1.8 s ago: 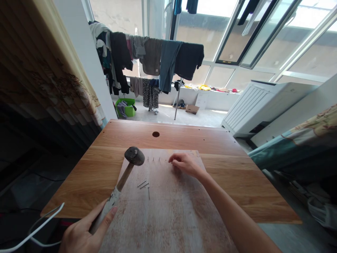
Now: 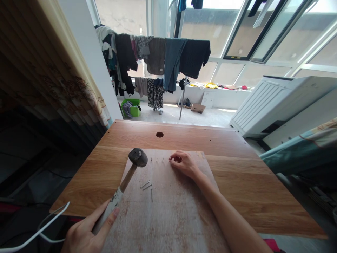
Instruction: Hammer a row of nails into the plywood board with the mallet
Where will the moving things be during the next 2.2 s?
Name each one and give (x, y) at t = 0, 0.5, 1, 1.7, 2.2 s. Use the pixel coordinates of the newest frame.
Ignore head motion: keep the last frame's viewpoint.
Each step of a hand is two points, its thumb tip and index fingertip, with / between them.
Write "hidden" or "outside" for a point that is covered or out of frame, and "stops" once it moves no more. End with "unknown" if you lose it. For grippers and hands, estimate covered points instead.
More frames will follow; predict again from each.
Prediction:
rubber mallet with white handle: (124, 186) (131, 184) (134, 180) (155, 173) (154, 173)
left hand: (113, 211)/(112, 202) (123, 206)/(121, 198) (129, 202)/(126, 194) (149, 189)/(147, 187) (148, 190)/(146, 188)

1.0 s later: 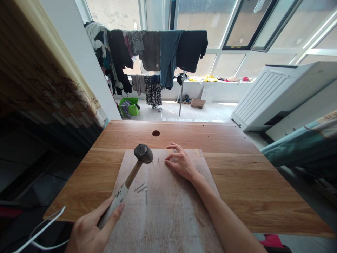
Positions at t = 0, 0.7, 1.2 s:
rubber mallet with white handle: (128, 183) (149, 175) (148, 175)
left hand: (121, 206)/(119, 198) (142, 192)/(141, 189) (142, 193)/(140, 190)

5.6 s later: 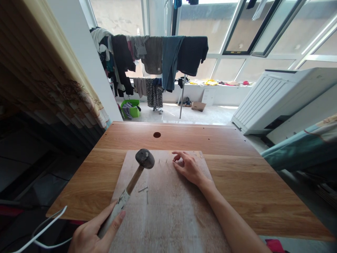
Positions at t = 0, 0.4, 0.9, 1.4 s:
rubber mallet with white handle: (130, 188) (148, 178) (156, 176) (160, 177)
left hand: (123, 212)/(123, 203) (143, 199)/(142, 190) (152, 193)/(149, 186) (154, 194)/(152, 190)

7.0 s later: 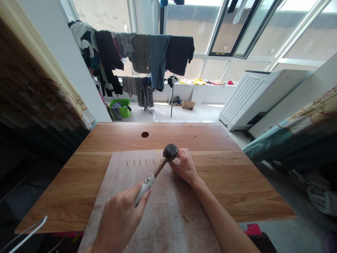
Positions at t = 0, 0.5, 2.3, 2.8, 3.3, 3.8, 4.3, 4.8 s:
rubber mallet with white handle: (154, 175) (131, 184) (118, 190) (122, 188) (127, 185) (157, 174) (164, 174) (162, 175)
steel nail: (133, 200) (133, 200) (176, 154) (177, 160) (176, 161) (177, 161) stops
left hand: (146, 191)/(146, 191) (127, 207)/(125, 195) (107, 212)/(109, 204) unknown
right hand: (171, 160)/(170, 151) (170, 160)/(169, 149) (178, 154)/(175, 154) (179, 160)/(176, 154) (178, 162)/(176, 151) stops

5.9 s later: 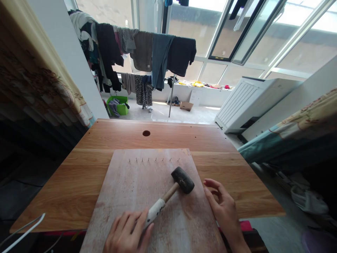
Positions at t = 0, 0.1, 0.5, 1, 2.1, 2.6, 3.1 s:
plywood board: (153, 199) (153, 199) (151, 197) (193, 189) (214, 185) (175, 191) (160, 194)
left hand: (145, 224)/(148, 209) (140, 229)/(141, 212) unknown
right hand: (206, 187)/(205, 181) (208, 196)/(207, 190) (202, 208)/(200, 203) (245, 196)/(243, 192) (268, 193)/(270, 190) (228, 207)/(232, 195) (214, 203)/(218, 191)

